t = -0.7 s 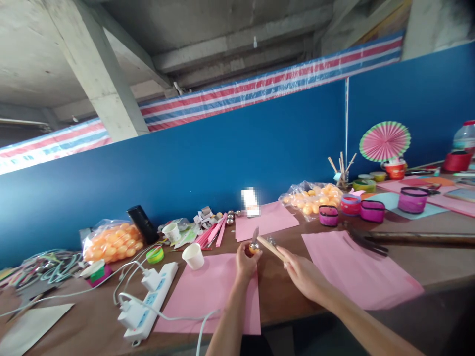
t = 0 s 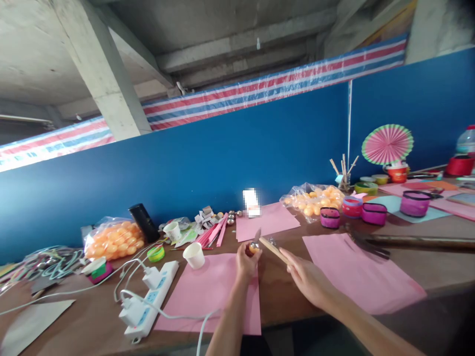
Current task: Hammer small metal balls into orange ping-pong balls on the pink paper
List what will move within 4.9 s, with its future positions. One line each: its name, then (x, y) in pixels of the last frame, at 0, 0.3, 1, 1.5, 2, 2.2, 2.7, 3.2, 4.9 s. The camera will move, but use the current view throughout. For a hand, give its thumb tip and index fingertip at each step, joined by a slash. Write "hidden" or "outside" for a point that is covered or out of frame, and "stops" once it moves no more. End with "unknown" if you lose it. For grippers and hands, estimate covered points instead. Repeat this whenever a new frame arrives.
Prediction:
wooden-handled hammer: (281, 255) (280, 255) (278, 257) (279, 257) (280, 255) (277, 258) (285, 238) (318, 231) (325, 236)
right hand: (292, 267)/(281, 250) (292, 268)/(280, 251) (291, 269)/(279, 253) (291, 269)/(280, 253) (290, 268)/(279, 250) (289, 269)/(277, 253) (296, 247)/(285, 233) (316, 231)/(307, 225) (274, 238)/(272, 239)

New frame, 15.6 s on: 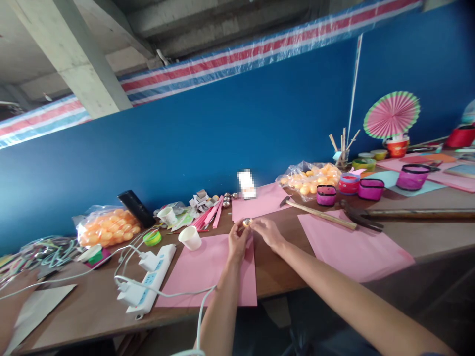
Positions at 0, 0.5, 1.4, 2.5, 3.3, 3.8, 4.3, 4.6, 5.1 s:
right hand: (252, 224)/(251, 226) (251, 224)/(250, 226) (252, 224)/(250, 226) (253, 225)/(253, 227) (252, 225)/(251, 222) (252, 223)/(251, 221) (252, 224)/(251, 221) (251, 225)/(250, 223) (260, 207)/(259, 209)

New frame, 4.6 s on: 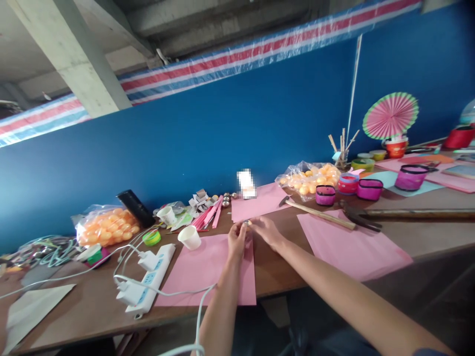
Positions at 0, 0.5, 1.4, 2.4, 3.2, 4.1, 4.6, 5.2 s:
right hand: (250, 224)/(249, 222) (259, 207)/(258, 209) (270, 221)/(266, 221) (268, 220)/(268, 222) (268, 219)/(268, 222) (254, 223)/(251, 226) stops

